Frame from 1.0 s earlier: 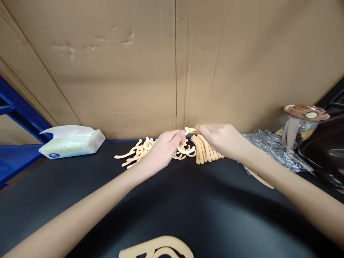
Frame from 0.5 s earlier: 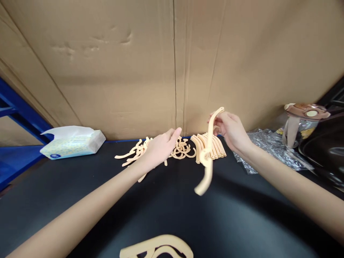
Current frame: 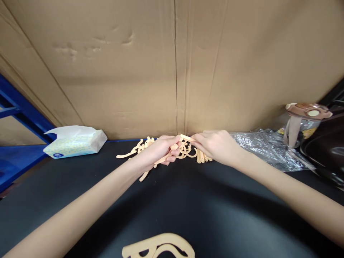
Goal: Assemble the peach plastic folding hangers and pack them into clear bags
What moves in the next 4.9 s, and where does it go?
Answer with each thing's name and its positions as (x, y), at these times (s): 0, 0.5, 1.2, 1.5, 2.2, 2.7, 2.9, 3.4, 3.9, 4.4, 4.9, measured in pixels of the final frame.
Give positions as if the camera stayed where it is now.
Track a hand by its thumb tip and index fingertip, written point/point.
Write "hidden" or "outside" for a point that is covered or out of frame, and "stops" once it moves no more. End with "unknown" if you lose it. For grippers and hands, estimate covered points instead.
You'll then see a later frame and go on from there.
peach folding hanger with hook: (160, 244) (160, 244) (160, 244) (160, 244) (160, 244) (160, 244) (160, 244) (182, 207) (222, 203) (227, 189) (205, 181)
peach hanger inner arm piece: (191, 141) (203, 135) (220, 136) (219, 136) (215, 140) hidden hidden hidden hidden hidden hidden
peach hanger end extension piece: (163, 158) (167, 138) hidden hidden hidden hidden hidden hidden hidden hidden hidden
peach hanger end extension piece: hidden hidden hidden hidden hidden hidden hidden (167, 185) (175, 184) (172, 172) (149, 148)
peach hanger inner arm piece: hidden hidden hidden hidden hidden hidden hidden hidden (194, 165) (204, 160) (212, 146)
left hand: (182, 136)/(179, 145) (173, 131)/(169, 143) outside/(152, 225) (191, 164)/(187, 163) (209, 149)/(205, 149) (201, 194)/(190, 187) outside/(153, 233) (170, 191)/(167, 187) (179, 157)/(177, 171) (179, 154)/(175, 161) (159, 132)/(160, 134)
right hand: (195, 142)/(197, 143) (201, 130)/(196, 138) (225, 140)/(218, 137) (222, 143)/(217, 141) (222, 144)/(214, 143) (217, 150)/(208, 149) (209, 160)/(201, 160) (186, 189)/(187, 192) (202, 165)/(193, 165) (197, 153)/(199, 162) (212, 137)/(209, 141)

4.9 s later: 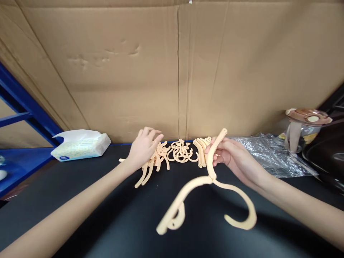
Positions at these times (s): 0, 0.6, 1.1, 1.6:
peach folding hanger with hook: (207, 185) (177, 152) (178, 175) (183, 161)
peach hanger inner arm piece: (213, 150) (202, 144) (214, 167) (216, 138)
left hand: (163, 136)/(164, 138) (184, 153)/(186, 152) (193, 188)/(200, 182) (191, 163)/(186, 176)
right hand: (214, 142)/(211, 146) (209, 149)/(210, 149) (205, 163)/(199, 160) (213, 135)/(214, 140)

